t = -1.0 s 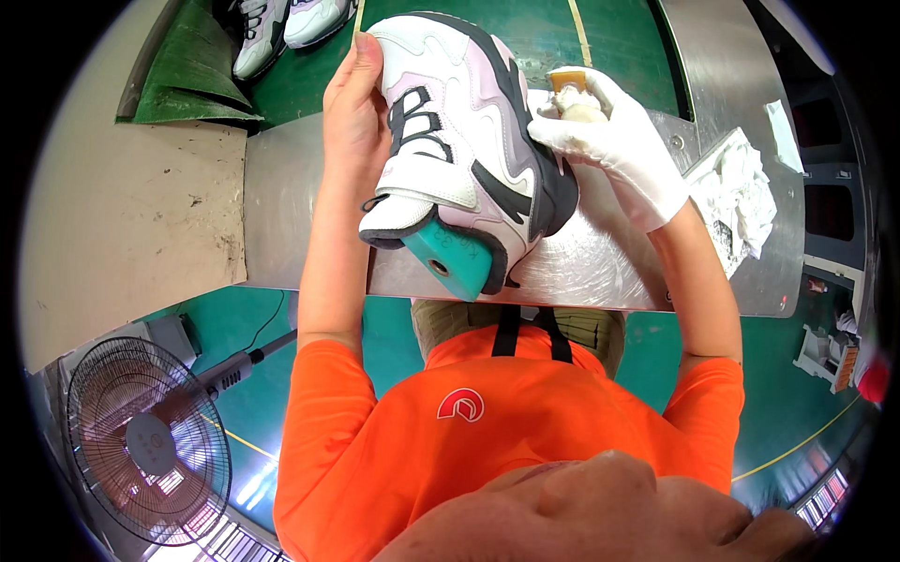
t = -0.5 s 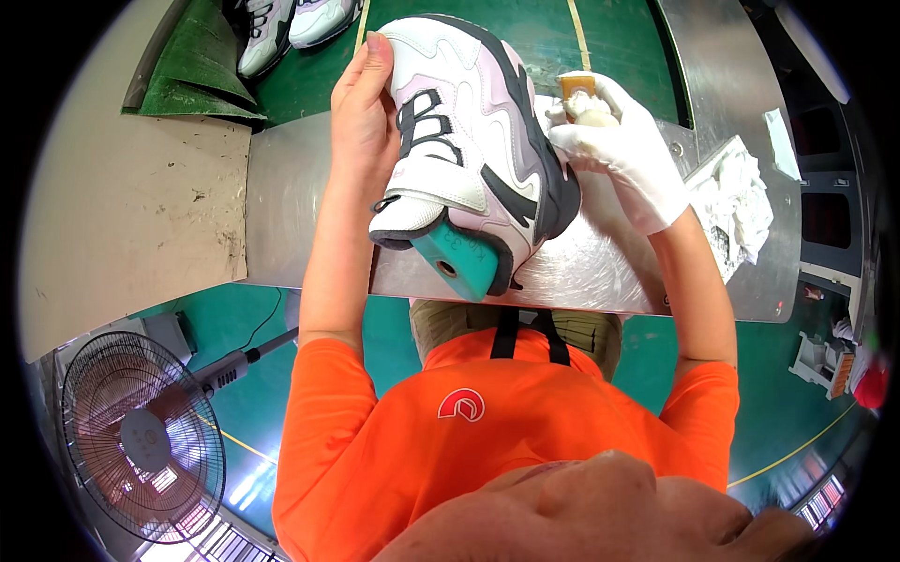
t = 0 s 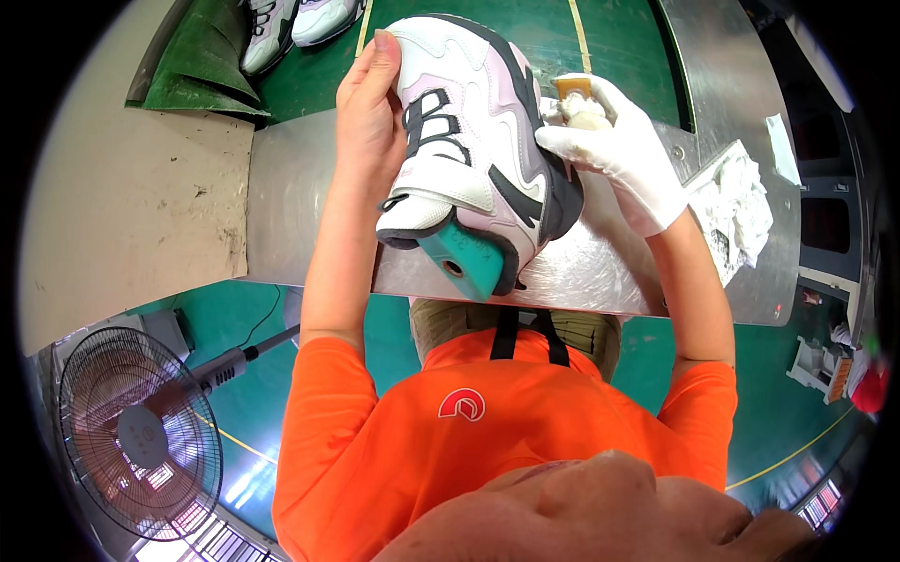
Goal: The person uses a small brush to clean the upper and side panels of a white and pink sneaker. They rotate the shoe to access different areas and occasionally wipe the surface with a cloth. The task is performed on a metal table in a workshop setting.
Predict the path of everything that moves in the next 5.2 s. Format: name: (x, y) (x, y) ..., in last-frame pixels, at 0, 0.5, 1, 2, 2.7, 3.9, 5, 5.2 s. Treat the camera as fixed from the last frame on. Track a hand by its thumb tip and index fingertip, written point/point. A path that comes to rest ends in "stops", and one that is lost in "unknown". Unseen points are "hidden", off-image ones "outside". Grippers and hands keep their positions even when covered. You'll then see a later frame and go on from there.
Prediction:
clear syringe applicator with an amber pad: (577, 98) (578, 98) (616, 89) (606, 80) (580, 117) (597, 99) (730, 270) (716, 270)
left hand: (384, 35)/(418, 34) (382, 34)/(418, 32) (379, 38)/(417, 38) (372, 42)/(412, 39) (369, 44)/(408, 41) (374, 43)/(406, 39) (361, 59)/(378, 36) (362, 62)/(369, 40)
right hand: (543, 132)/(549, 87) (547, 137)/(550, 90) (580, 121)/(601, 69) (558, 116)/(589, 66) (543, 150)/(556, 102) (556, 112)/(575, 78) (692, 286)/(733, 240) (686, 292)/(717, 245)

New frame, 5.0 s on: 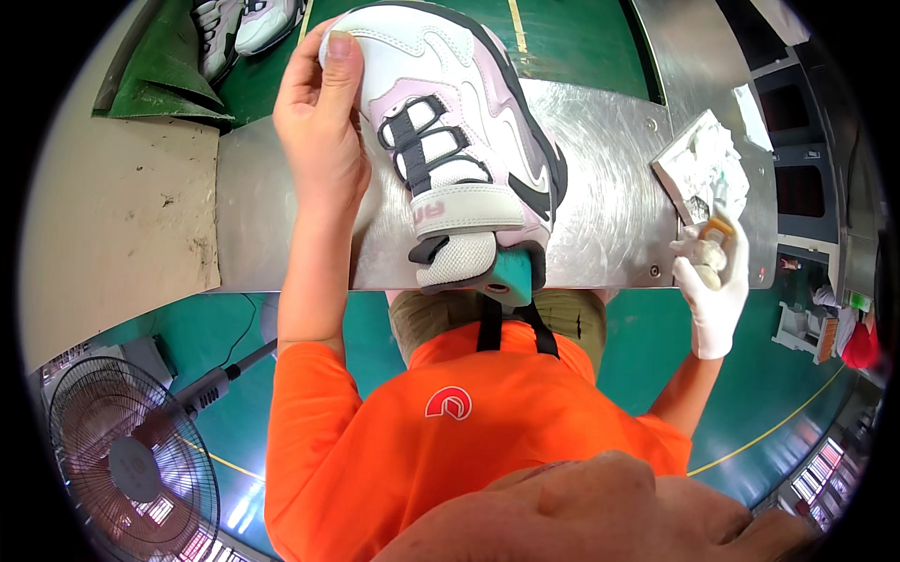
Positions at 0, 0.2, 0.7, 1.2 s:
clear syringe applicator with an amber pad: (714, 235) (700, 236) (638, 230) (620, 212)
right hand: (678, 253)/(714, 206) (673, 260)/(697, 212) (705, 348)/(629, 210) (695, 337)/(609, 197)

